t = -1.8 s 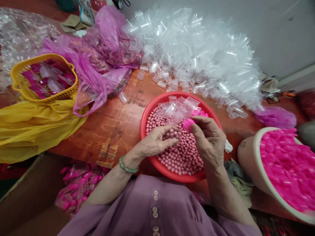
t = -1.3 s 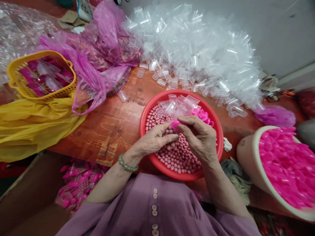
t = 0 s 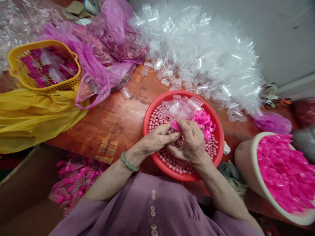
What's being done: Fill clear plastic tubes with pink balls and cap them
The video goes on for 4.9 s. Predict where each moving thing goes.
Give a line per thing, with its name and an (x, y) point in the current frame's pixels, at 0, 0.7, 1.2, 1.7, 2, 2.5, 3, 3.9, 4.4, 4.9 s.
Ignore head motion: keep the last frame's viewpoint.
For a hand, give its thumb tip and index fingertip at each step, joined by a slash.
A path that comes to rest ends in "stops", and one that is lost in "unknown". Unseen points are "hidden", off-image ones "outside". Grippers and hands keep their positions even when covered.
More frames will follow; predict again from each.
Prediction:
clear plastic tube with pink balls: (172, 131) (82, 172) hidden hidden hidden hidden hidden hidden hidden hidden
pink cap: (176, 126) (81, 164) hidden hidden hidden hidden hidden hidden hidden hidden
clear plastic tube: (126, 93) (126, 93) (126, 93) (126, 93) (126, 96) (126, 101) (126, 106) hidden hidden (195, 140)
clear plastic tube: hidden hidden hidden hidden hidden hidden (181, 136) (189, 137) (195, 135) (202, 134)
left hand: (188, 136)/(181, 137) (86, 173)/(95, 165) (143, 147)/(145, 137) (140, 106)/(144, 102) (132, 96)/(130, 92) (130, 102)/(132, 92) (130, 104)/(126, 100) (168, 128)/(167, 131) (171, 139)/(175, 143) (191, 150)/(195, 141)
right hand: (169, 140)/(174, 119) (193, 134)/(191, 127) (171, 127)/(166, 121) (170, 129)/(169, 123) (188, 136)/(185, 140) (175, 142)/(171, 140) (178, 145)/(173, 134) (186, 143)/(182, 132) (192, 141)/(190, 130) (197, 140)/(197, 129)

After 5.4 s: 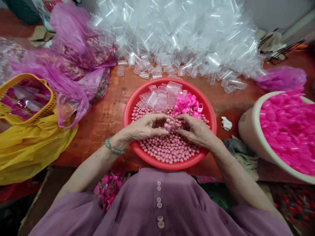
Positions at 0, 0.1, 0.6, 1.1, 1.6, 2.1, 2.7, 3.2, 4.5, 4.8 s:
clear plastic tube: (169, 125) (169, 125) (156, 131) (150, 133) (150, 135) (153, 135) (157, 149) (159, 148) (164, 138) (160, 138)
pink cap: hidden hidden hidden hidden hidden hidden hidden hidden (183, 107) (195, 115)
left hand: (170, 135)/(176, 123) (169, 132)/(177, 122) (162, 132)/(170, 125) (163, 140)/(173, 129) (162, 145)/(174, 133) (162, 141)/(166, 130) (166, 153)/(169, 134) (170, 150)/(172, 137) (170, 140)/(169, 134) (170, 139)/(170, 134)
right hand: (175, 129)/(174, 122) (174, 130)/(174, 125) (175, 131)/(171, 118) (161, 136)/(160, 129) (159, 139)/(165, 134) (162, 141)/(175, 138) (181, 142)/(182, 142) (175, 131)/(177, 129) (185, 112)/(183, 107) (189, 120)/(191, 112)

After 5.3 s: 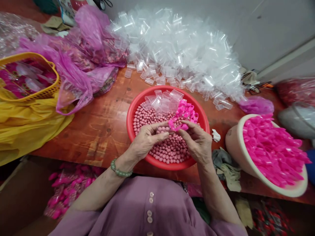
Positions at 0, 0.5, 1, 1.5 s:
pink cap: (184, 127) (178, 130) (171, 128) (166, 129)
left hand: (172, 134)/(173, 123) (174, 138)/(177, 124) (174, 139)/(181, 133) (173, 140)/(178, 136)
right hand: (179, 130)/(180, 120) (176, 132)/(177, 127) (171, 129)/(176, 127) (169, 132)/(169, 128)

